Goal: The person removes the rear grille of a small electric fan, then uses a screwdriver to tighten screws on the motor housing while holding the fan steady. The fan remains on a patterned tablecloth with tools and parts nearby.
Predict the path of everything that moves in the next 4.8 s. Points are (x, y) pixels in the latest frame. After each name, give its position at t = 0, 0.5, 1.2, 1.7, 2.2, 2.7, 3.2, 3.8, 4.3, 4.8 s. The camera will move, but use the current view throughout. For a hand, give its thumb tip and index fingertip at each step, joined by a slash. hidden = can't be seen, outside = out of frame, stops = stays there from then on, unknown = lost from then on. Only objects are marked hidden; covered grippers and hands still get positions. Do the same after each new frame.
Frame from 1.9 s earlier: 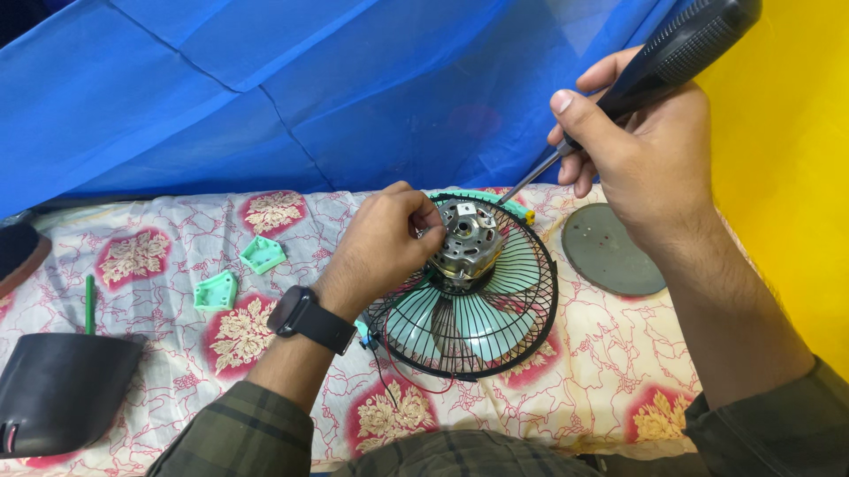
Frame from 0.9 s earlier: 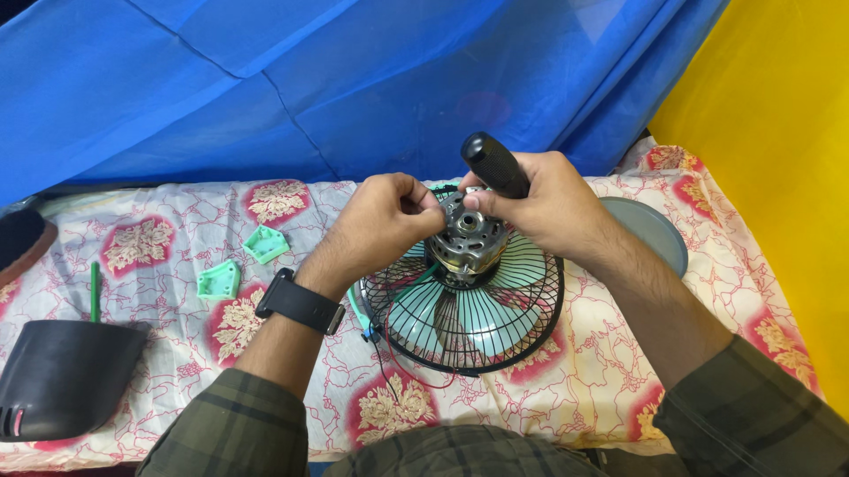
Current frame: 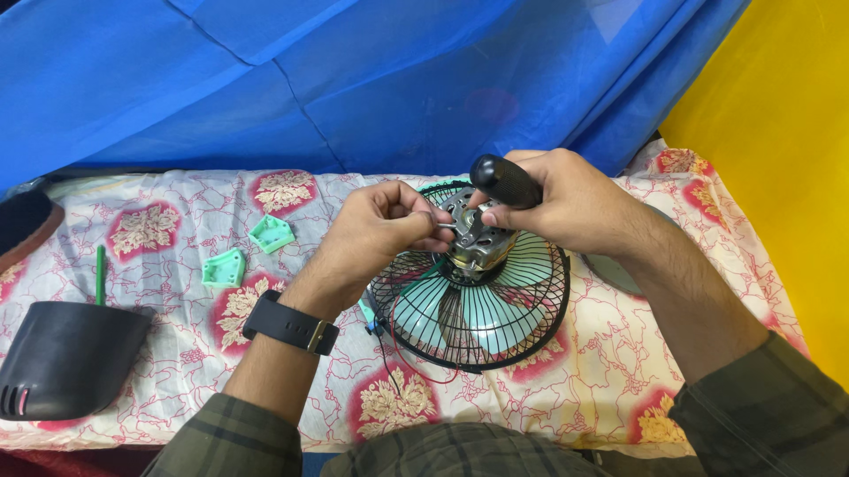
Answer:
black-handled screwdriver: (508, 183) (502, 194) (492, 197) (491, 195) (515, 146) (554, 73) (545, 81) (530, 81) (509, 73) (512, 82)
long silver screw: (446, 225) (449, 229) (459, 237) hidden hidden hidden hidden hidden hidden hidden
left hand: (432, 216)/(428, 218) (436, 220)/(434, 220) (448, 224)/(456, 227) (468, 222)/(466, 209) (469, 237)/(463, 229) (465, 239)/(464, 227) (466, 239)/(462, 228) (468, 240)/(463, 229) (471, 243)/(464, 229) (467, 242)/(462, 236)
right hand: (486, 224)/(478, 207) (494, 227)/(490, 209) (490, 225)/(488, 206) (492, 229)/(488, 206) (492, 187)/(492, 180) (534, 96)/(552, 33) (516, 109)/(539, 51) (494, 115)/(517, 55) (475, 124)/(492, 71) (466, 155)/(488, 99)

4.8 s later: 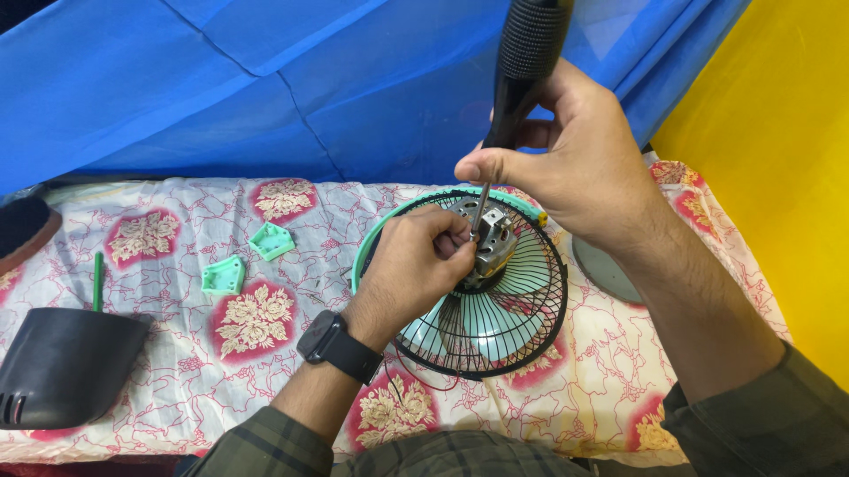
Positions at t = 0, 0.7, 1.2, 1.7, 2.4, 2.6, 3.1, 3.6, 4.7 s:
black-handled screwdriver: (517, 90) (512, 77) (505, 75) (514, 75) (516, 78) (511, 78) (536, 86) (536, 89) (525, 96)
right hand: (470, 160)/(493, 106) (471, 139)/(490, 96) (493, 133)/(477, 107) (496, 119)/(477, 83) (505, 116)/(476, 102) (486, 140)/(488, 113) (510, 121)/(481, 100) (482, 145)/(497, 116) (484, 148)/(493, 118)

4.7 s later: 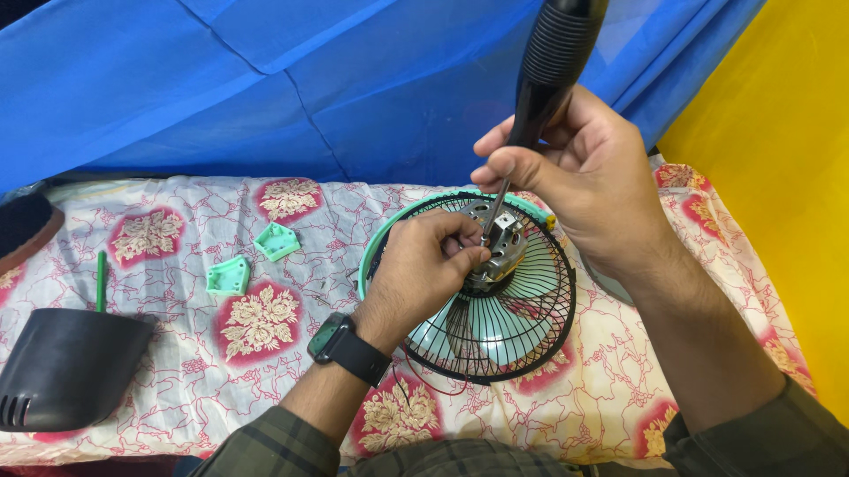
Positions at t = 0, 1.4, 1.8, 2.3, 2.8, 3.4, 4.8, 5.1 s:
black-handled screwdriver: (541, 98) (542, 98) (542, 93) (511, 92) (546, 99) (528, 101) (557, 92) (628, 92)
right hand: (500, 150)/(508, 120) (494, 143)/(515, 119) (546, 116)/(500, 116) (476, 152)/(498, 104) (500, 153)/(517, 115) (486, 158)/(503, 122) (508, 139)/(533, 98) (600, 107)/(606, 73)

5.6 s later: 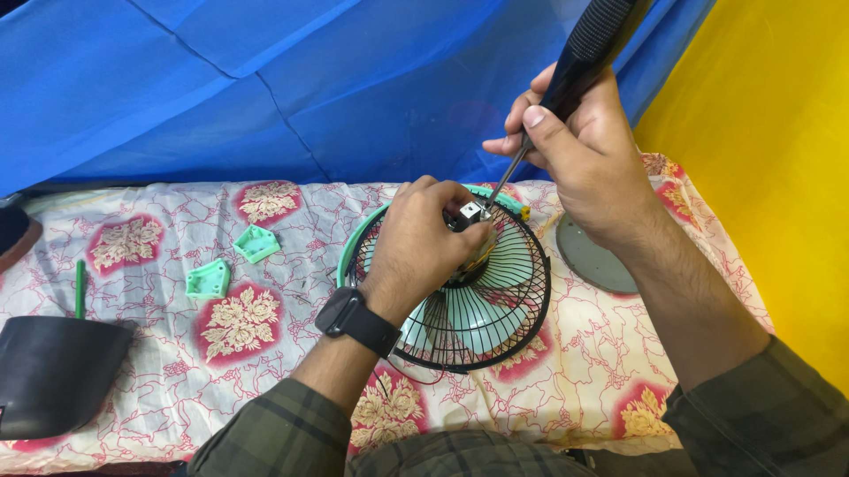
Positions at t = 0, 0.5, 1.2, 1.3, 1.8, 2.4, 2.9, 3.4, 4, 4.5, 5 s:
black-handled screwdriver: (572, 80) (573, 80) (539, 81) (554, 81) (544, 75) (543, 76) (546, 73) (553, 76) (560, 74) (535, 81) (531, 75)
left hand: (486, 230)/(464, 207) (489, 214)/(476, 205) stops
right hand: (537, 111)/(547, 80) (533, 112)/(547, 77) (488, 125)/(516, 74) (502, 107)/(508, 71) (490, 126)/(513, 102) (488, 127)/(516, 99) (510, 110)/(502, 98) (531, 103)/(499, 90) (509, 108)/(514, 84) (495, 125)/(514, 96) (516, 121)/(498, 91)

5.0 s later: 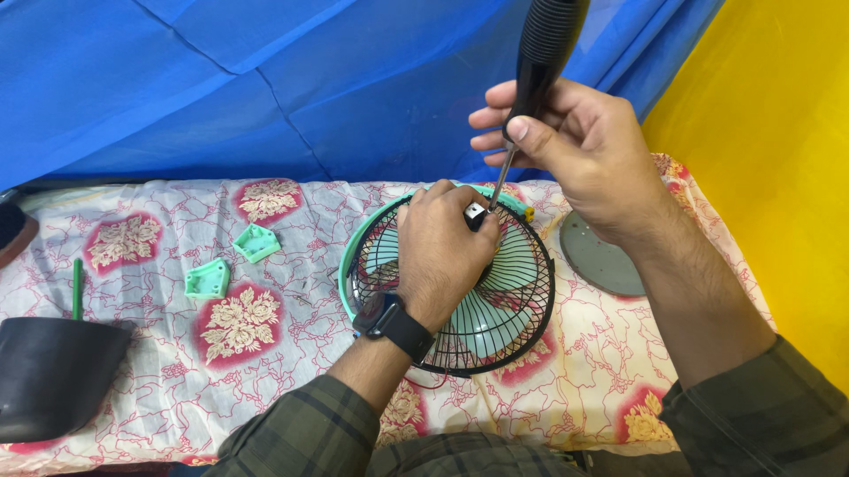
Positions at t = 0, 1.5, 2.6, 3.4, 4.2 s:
black-handled screwdriver: (536, 77) (553, 77) (569, 87) (547, 90) (549, 91)
right hand: (520, 124)/(501, 93) (502, 117)/(523, 106) (540, 110)/(523, 74) (548, 105)/(508, 100) (537, 108)/(515, 86)

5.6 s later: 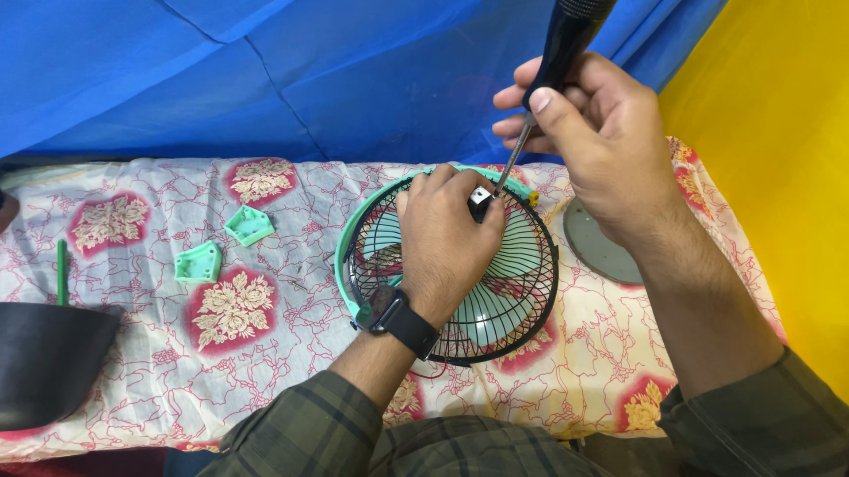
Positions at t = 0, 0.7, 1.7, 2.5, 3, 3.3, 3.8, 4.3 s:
black-handled screwdriver: (556, 66) (570, 61) (567, 60) (587, 63) (561, 51) (585, 56) (575, 57) (596, 78)
right hand: (539, 97)/(532, 75) (553, 93)/(537, 72) (505, 109)/(537, 86) (522, 98)/(549, 73) (526, 100)/(532, 59) (509, 86)/(546, 63) (536, 103)/(542, 63) (584, 77)/(592, 52)

